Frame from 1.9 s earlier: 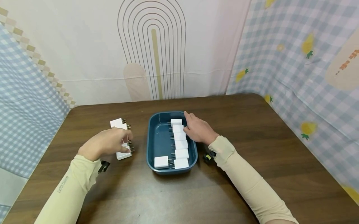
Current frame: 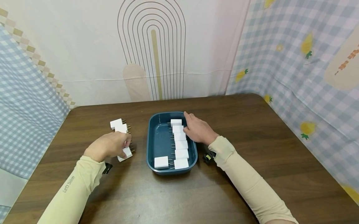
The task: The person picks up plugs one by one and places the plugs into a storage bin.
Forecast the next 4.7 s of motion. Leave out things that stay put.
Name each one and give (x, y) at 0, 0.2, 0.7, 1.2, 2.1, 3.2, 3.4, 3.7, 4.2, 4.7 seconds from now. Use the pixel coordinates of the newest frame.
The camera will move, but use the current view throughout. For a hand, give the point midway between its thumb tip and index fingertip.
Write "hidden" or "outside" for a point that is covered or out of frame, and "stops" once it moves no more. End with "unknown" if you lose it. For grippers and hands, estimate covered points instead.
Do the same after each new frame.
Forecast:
white plug adapter: (125, 154) (125, 155) (127, 156) (128, 155) (131, 149) (137, 144) (139, 144) (142, 144) (148, 145) (153, 145)
left hand: (127, 153) (128, 154) (130, 156) (132, 155) (133, 150) (142, 144) (144, 143) (147, 144) (154, 144) (159, 145)

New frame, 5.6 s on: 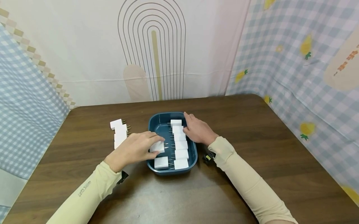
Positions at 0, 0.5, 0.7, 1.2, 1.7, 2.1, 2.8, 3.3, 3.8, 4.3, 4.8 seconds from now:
left hand: (163, 147) (164, 147) (165, 147) (166, 148) (166, 147) (165, 146) (165, 148) (165, 150) (165, 153) stops

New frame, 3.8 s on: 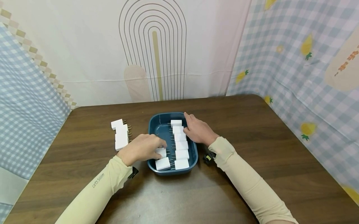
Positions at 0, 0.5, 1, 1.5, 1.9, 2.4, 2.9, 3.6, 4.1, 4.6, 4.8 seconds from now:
left hand: (166, 153) (166, 154) (167, 154) (167, 154) (167, 154) (166, 154) (165, 152) (151, 135) (139, 135) (131, 141) (128, 143)

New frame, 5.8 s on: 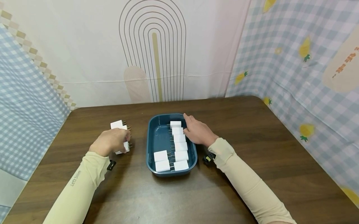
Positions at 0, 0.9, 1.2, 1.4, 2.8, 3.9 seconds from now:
white plug adapter: (124, 147) (125, 148) (127, 147) (127, 147) (134, 139) (145, 138)
left hand: (127, 148) (131, 148) (131, 148) (131, 147) (138, 141) (151, 138)

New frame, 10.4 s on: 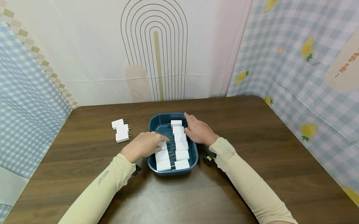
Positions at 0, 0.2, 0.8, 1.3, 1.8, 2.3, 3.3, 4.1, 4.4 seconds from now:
left hand: (167, 146) (166, 146) (166, 144) (163, 136) (151, 128) (138, 131) (131, 135) (128, 134) (128, 135)

